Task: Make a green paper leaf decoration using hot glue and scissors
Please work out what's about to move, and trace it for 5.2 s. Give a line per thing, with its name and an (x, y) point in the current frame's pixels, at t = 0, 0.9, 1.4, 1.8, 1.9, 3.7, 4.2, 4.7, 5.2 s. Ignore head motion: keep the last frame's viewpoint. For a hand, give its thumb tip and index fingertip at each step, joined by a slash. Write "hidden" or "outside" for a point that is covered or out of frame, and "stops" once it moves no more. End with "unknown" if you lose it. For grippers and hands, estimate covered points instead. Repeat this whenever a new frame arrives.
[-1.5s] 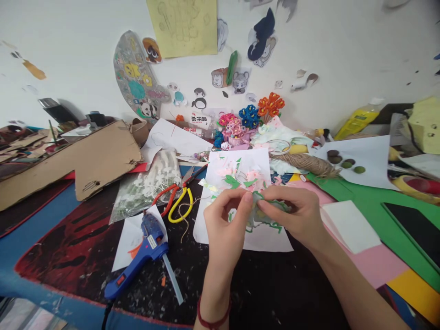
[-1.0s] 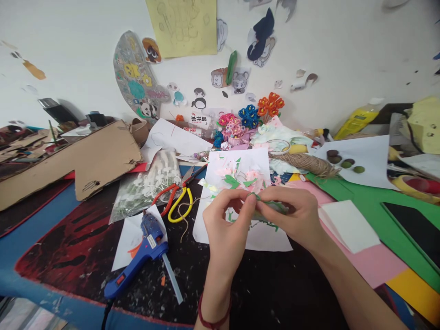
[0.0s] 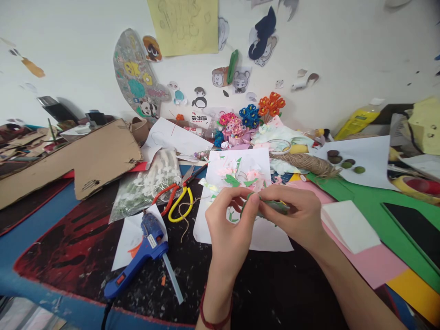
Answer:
pale green painted paper piece: (272, 206) (273, 208) (274, 208) (272, 208) (271, 209) (259, 211) (261, 213) (272, 217) (270, 226)
scissors with red and yellow handles: (179, 192) (179, 192) (179, 192) (179, 192) (179, 192) hidden hidden hidden (211, 216)
right hand: (256, 200)/(257, 207) (256, 203)/(256, 209) (258, 202)/(259, 209) (257, 202)/(258, 210) (258, 203)/(260, 212) (254, 205)/(255, 208) (258, 202)/(260, 208) (266, 207)/(268, 216) (265, 215)/(270, 228)

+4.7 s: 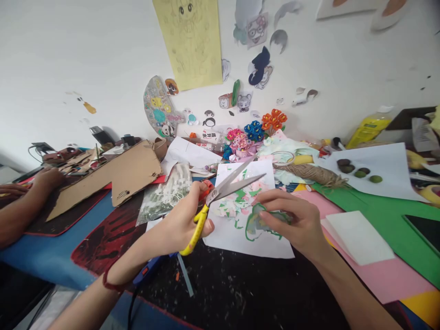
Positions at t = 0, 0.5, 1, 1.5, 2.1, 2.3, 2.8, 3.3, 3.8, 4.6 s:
pale green painted paper piece: (264, 220) (261, 227) (257, 230) (255, 230) (254, 230) (255, 230) (255, 228) (254, 228) stops
scissors with red and yellow handles: hidden (215, 218) (216, 225) (215, 224) (214, 225) (214, 225) (209, 223) (206, 218) (205, 224) (206, 224)
right hand: (260, 212)/(260, 219) (258, 218)/(260, 228) (257, 221)/(252, 225) (257, 222)/(250, 225) (257, 223)/(253, 230) (257, 222)/(252, 228) (256, 219)/(255, 227) (255, 219)/(253, 227) stops

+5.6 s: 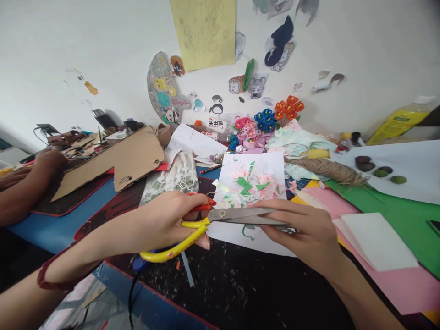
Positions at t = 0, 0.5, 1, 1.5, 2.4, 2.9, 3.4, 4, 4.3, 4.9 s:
pale green painted paper piece: (261, 226) (261, 226) (262, 227) (262, 227) (265, 232) stops
scissors with red and yellow handles: (209, 216) (209, 216) (209, 216) (202, 213) (189, 221) (190, 223) (189, 223) (189, 223) (189, 222) (179, 206)
left hand: (208, 235)/(200, 225) (213, 244)/(201, 224) (207, 238)/(200, 223) (199, 236)/(199, 210) (189, 240)/(182, 234) (190, 248)/(184, 234) (189, 249)/(184, 235) (190, 248)/(175, 238) (190, 247)/(174, 239) (185, 218)/(178, 222)
right hand: (263, 219)/(260, 225) (264, 219)/(259, 226) (264, 219)/(258, 226) (263, 219)/(258, 225) (263, 225)/(268, 235) (263, 227)/(266, 239) (262, 229)/(269, 242) stops

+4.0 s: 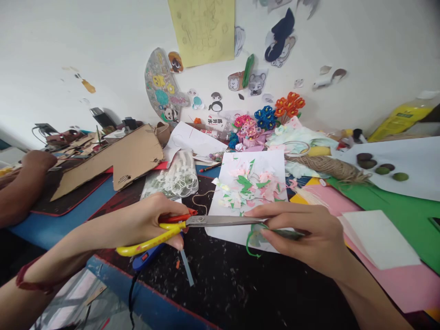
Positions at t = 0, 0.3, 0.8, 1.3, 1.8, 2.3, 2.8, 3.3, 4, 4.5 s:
scissors with red and yellow handles: (188, 222) (188, 222) (178, 206) (188, 217) (188, 222) (187, 224) (187, 224) (188, 224) (187, 223) (180, 213)
left hand: (189, 248)/(174, 237) (189, 247)/(173, 238) (184, 218)/(177, 222) (187, 234)/(186, 225) (188, 244)/(182, 232) (186, 250)/(177, 237) (187, 249)/(179, 238) (187, 246)/(175, 237) (187, 244)/(174, 239) (187, 230)/(172, 230)

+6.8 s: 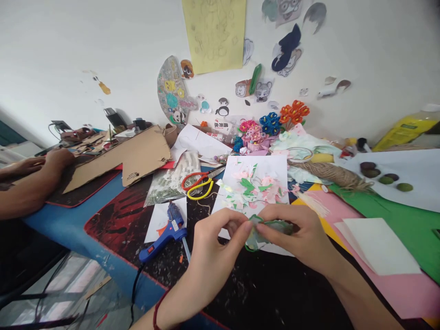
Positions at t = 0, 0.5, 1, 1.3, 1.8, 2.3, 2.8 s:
pale green painted paper piece: (263, 231) (265, 228) (270, 225) (269, 224) (268, 227) (242, 214) (225, 209)
blue hot glue gun: (168, 235) (168, 235) (168, 235) (168, 235) (168, 235) (162, 227) (155, 228)
left hand: (249, 222)/(251, 231) (244, 224)/(250, 224) (250, 223)/(252, 230) (246, 232)/(252, 236) (176, 225)/(175, 216) (169, 236)/(164, 221) (159, 240)/(164, 225)
right hand: (255, 225)/(262, 234) (256, 224)/(258, 229) (256, 223)/(256, 229) (258, 221)/(263, 229) (260, 217)/(271, 229) (233, 208)/(244, 217) (216, 202)/(226, 211)

